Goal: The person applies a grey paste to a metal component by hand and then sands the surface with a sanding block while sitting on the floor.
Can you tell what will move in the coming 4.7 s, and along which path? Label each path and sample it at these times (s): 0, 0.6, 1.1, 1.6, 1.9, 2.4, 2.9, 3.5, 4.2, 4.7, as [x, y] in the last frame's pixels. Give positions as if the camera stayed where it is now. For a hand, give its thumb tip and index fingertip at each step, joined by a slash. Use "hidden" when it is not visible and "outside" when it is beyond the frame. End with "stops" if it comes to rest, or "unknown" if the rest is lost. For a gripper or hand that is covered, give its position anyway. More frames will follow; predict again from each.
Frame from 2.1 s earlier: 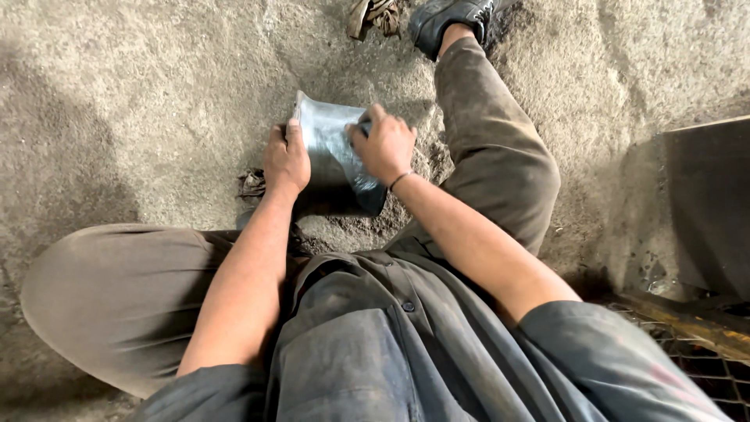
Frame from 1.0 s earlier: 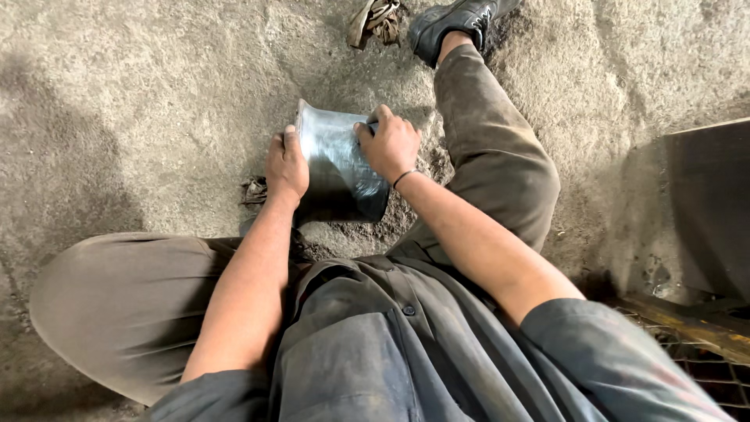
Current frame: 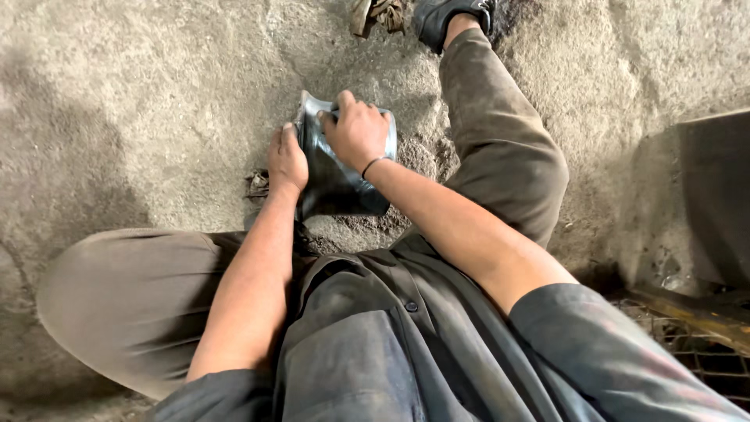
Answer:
small dark sanding block: [332, 115] [331, 128] [333, 114] [327, 130] [337, 115] [330, 154] [334, 144] [339, 115] [330, 152] [333, 150]
left hand: [285, 125]/[291, 127] [285, 126]/[278, 125] [282, 123]/[277, 120] [283, 124]/[284, 123] [288, 121]/[289, 122] [288, 120]/[297, 124] [288, 122]/[293, 126] [291, 125]/[288, 122] [283, 121]/[304, 125] [285, 114]/[293, 120]
right hand: [320, 124]/[337, 119] [322, 126]/[336, 119] [329, 122]/[342, 117] [324, 126]/[339, 119] [331, 119]/[349, 116] [331, 147]/[342, 136] [331, 135]/[344, 125] [333, 121]/[348, 116] [325, 161]/[339, 148] [330, 154]/[342, 144]

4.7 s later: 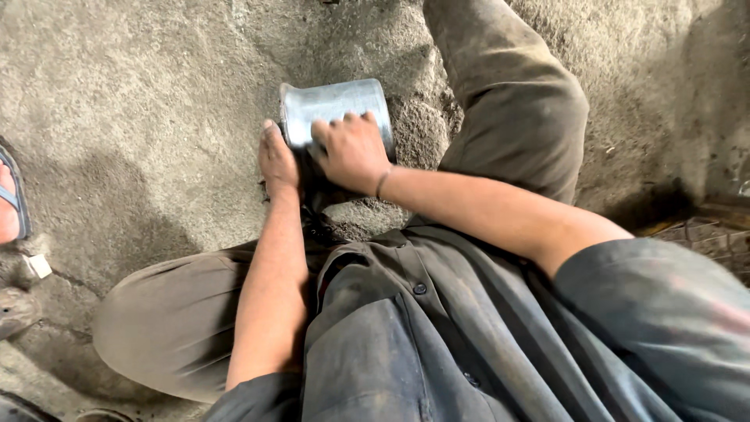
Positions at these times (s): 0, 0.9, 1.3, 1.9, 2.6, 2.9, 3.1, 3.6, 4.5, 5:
small dark sanding block: [315, 148] [317, 140] [314, 141] [314, 141] [328, 159] [334, 162] [338, 121] [344, 120] [342, 128] [340, 126]
left hand: [266, 124]/[281, 125] [275, 126]/[281, 129] [274, 127]/[284, 131] [276, 125]/[279, 130] stops
right hand: [313, 153]/[323, 138] [309, 137]/[321, 125] [309, 142]/[321, 129] [310, 137]/[319, 125] [319, 149]/[332, 136] [323, 147]/[338, 136] [323, 137]/[339, 126] [331, 128]/[344, 114] [334, 138]/[344, 124] [329, 138]/[343, 132]

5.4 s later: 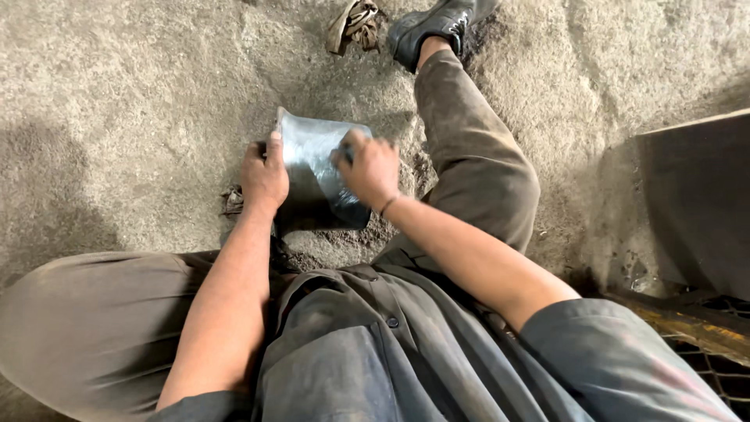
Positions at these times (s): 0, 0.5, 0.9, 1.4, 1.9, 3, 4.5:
flanged metal cylinder: [322, 173] [321, 167] [323, 168] [323, 173] [323, 169] [324, 167] [352, 179]
small dark sanding block: [345, 152] [343, 170] [363, 147] [366, 156] [366, 142] [380, 140] [425, 110]
left hand: [275, 133]/[272, 142] [276, 132]/[272, 143] [274, 131]/[273, 143] [276, 132]/[272, 144] [275, 132]/[273, 144] [277, 120]/[273, 139] [385, 183]/[371, 139]
right hand: [333, 153]/[345, 151] [342, 163]/[354, 159] [346, 154]/[362, 153] [353, 153]/[367, 147] [355, 150]/[365, 147] [366, 151]/[382, 146] [436, 97]/[425, 104]

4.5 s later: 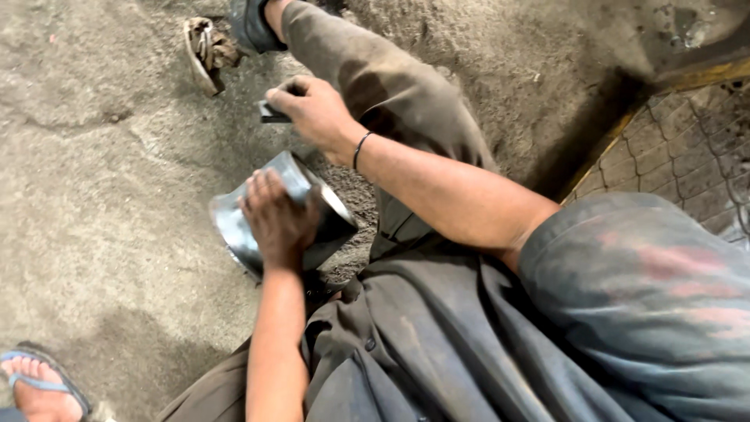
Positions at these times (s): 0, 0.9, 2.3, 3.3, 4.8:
flanged metal cylinder: [285, 217] [289, 228] [279, 243] [265, 216] [271, 217]
small dark sanding block: [274, 111] [283, 122] [280, 131] [276, 133] [261, 193]
left hand: [318, 191]/[270, 171] [262, 178]/[236, 180] [375, 223]/[352, 183] [215, 229]/[226, 235] [211, 235]/[239, 231]
right hand: [269, 93]/[271, 105] [279, 103]/[281, 115] [275, 113]/[279, 124] [280, 133]/[274, 124] [266, 204]/[256, 189]

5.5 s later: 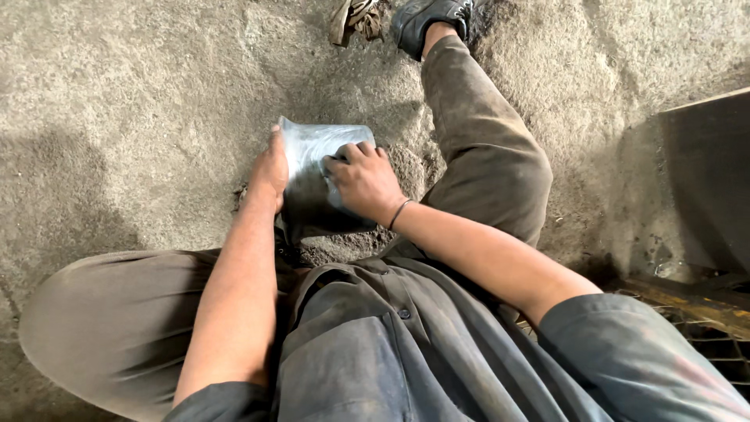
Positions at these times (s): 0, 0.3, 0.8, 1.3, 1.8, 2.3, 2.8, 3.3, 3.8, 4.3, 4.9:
small dark sanding block: [334, 163] [313, 169] [304, 150] [307, 166] [308, 151] [301, 145] [321, 163] [314, 165] [306, 169] [302, 150] [305, 153]
left hand: [272, 126]/[283, 145] [271, 130]/[289, 145] [270, 131]/[289, 146] [269, 126]/[288, 140] [273, 128]/[283, 148] [272, 132]/[290, 148] [271, 129]/[295, 143] [276, 130]/[296, 145] [270, 135]/[287, 148] [271, 134]/[299, 149] [274, 136]/[300, 150]
right hand: [331, 172]/[325, 156] [315, 177]/[303, 158] [316, 176]/[303, 156] [312, 184]/[296, 165] [316, 176]/[302, 160] [316, 168]/[301, 159] [330, 158]/[324, 149] [310, 160]/[307, 157] [300, 163]/[303, 158] [304, 154]/[306, 153] [304, 151]/[307, 152]

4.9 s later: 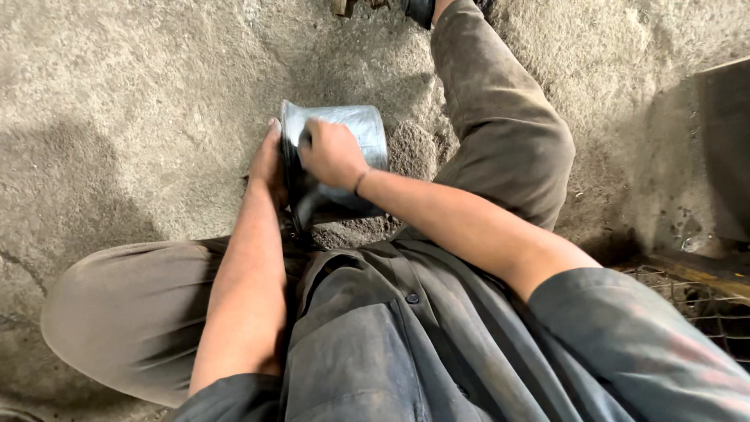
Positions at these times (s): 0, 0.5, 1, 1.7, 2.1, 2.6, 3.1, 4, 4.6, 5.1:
small dark sanding block: [305, 138] [302, 126] [298, 136] [299, 126] [299, 140] [295, 120] [302, 140] [299, 117] [308, 165] [316, 174]
left hand: [273, 122]/[301, 135] [275, 119]/[307, 134] [272, 120]/[305, 132] [273, 120]/[306, 132] [271, 118]/[306, 132] [270, 118]/[303, 128] [266, 118]/[298, 130] [269, 117]/[287, 136] [272, 117]/[280, 139] [270, 118]/[280, 139]
right hand: [304, 136]/[306, 137] [304, 134]/[309, 133] [295, 144]/[298, 138] [293, 136]/[300, 127] [294, 145]/[298, 140] [291, 128]/[296, 121] [299, 144]/[304, 138] [296, 123]/[302, 120] [305, 167]/[306, 155] [315, 183]/[312, 162]

